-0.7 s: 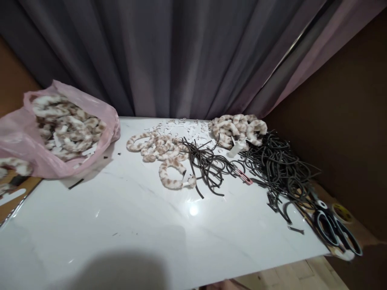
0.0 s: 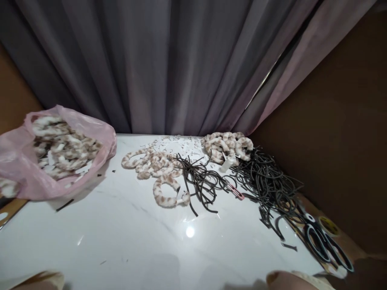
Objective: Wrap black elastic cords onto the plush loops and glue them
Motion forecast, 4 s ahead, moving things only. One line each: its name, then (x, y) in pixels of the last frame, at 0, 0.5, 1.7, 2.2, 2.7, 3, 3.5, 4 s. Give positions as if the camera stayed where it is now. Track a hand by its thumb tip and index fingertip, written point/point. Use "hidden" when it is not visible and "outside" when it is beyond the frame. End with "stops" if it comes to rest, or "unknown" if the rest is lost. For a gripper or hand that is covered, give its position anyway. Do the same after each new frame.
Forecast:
white and brown plush loop: (169, 193) (169, 193) (164, 180) (161, 179) (158, 185) (158, 190) (158, 181) (159, 182)

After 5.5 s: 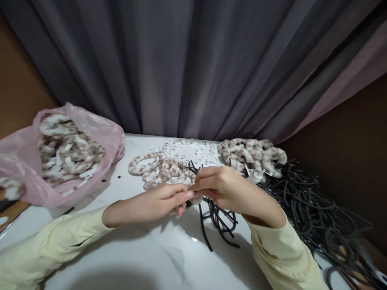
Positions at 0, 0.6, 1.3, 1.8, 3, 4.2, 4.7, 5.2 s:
white and brown plush loop: (179, 205) (162, 223) (167, 222) (181, 219) (160, 207) (154, 201) (159, 194) (173, 188)
black elastic cord: (190, 196) (177, 211) (180, 214) (181, 218) (174, 209) (170, 188) (167, 191) (172, 199)
left hand: (192, 194)/(183, 211) (180, 204)/(179, 220) (184, 219)/(183, 221) (178, 224)/(172, 234) (165, 214)/(175, 211) (164, 183)/(164, 189) (163, 196)/(162, 195) (164, 204)/(165, 209)
right hand: (197, 190)/(192, 201) (183, 207)/(183, 213) (185, 211)/(186, 221) (188, 210)/(185, 222) (180, 200)/(171, 210) (168, 192)/(173, 181) (173, 197)/(173, 202) (182, 204)/(184, 213)

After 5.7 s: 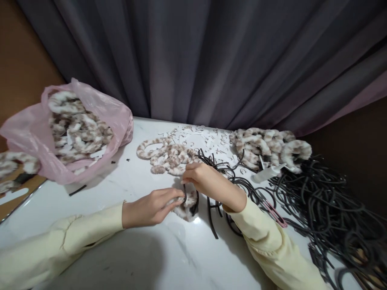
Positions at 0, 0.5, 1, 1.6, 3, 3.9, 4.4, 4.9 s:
white and brown plush loop: (186, 205) (184, 203) (184, 192) (178, 195) (160, 191) (166, 179) (174, 183) (170, 200)
black elastic cord: (185, 193) (185, 195) (179, 183) (177, 179) (168, 175) (168, 173) (175, 179) (177, 175)
left hand: (179, 203)/(186, 200) (177, 203)/(187, 195) (174, 193)/(179, 187) (175, 189)/(173, 188) (167, 169)/(161, 174) (159, 170)/(161, 181) (168, 171)/(170, 181) (178, 171)/(173, 180)
right hand: (186, 179)/(189, 187) (184, 186)/(182, 194) (183, 193)/(184, 187) (182, 188)/(185, 196) (171, 186)/(163, 174) (169, 185)/(174, 199) (188, 186)/(179, 187) (184, 164)/(181, 168)

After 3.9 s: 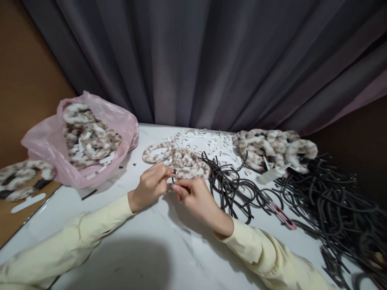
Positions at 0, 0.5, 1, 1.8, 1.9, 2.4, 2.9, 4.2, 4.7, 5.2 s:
white and brown plush loop: (172, 182) (179, 185) (176, 202) (183, 186) (182, 186) (167, 187) (167, 188) (178, 192) (171, 190) (168, 189)
black elastic cord: (174, 176) (180, 181) (182, 178) (191, 186) (191, 188) (171, 169) (174, 172) (181, 180) (173, 168) (172, 173)
left hand: (165, 173)/(167, 184) (173, 174)/(175, 184) (182, 174)/(178, 183) (179, 180)/(186, 181) (178, 177)/(184, 181) (173, 168)/(167, 170) (175, 164)/(172, 166) (178, 176)/(175, 175) (172, 163)/(168, 170) (172, 168)/(167, 172)
right hand: (174, 188)/(180, 201) (193, 188)/(184, 190) (188, 167)/(185, 171) (179, 170)/(180, 168) (181, 166)/(181, 167) (176, 185)/(167, 178) (173, 182)/(176, 192) (178, 174)/(179, 183) (182, 173)/(174, 176) (170, 182)/(165, 179)

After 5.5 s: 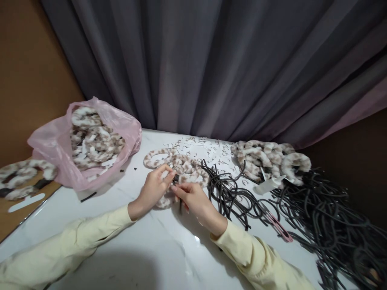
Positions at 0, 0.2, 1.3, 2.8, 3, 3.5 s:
white and brown plush loop: (166, 196) (168, 196) (176, 204) (167, 191) (170, 191) (172, 193)
black elastic cord: (177, 184) (179, 191) (183, 189) (172, 176) (175, 179) (175, 183)
left hand: (176, 172)/(173, 176) (175, 175)/(173, 174) (180, 185)/(181, 189) (173, 173)/(168, 178) (177, 171)/(173, 177) (168, 182)/(173, 183)
right hand: (173, 186)/(177, 199) (175, 187)/(180, 200) (184, 182)/(185, 188) (171, 188)/(164, 177) (171, 185)/(169, 186) (177, 187)/(180, 198)

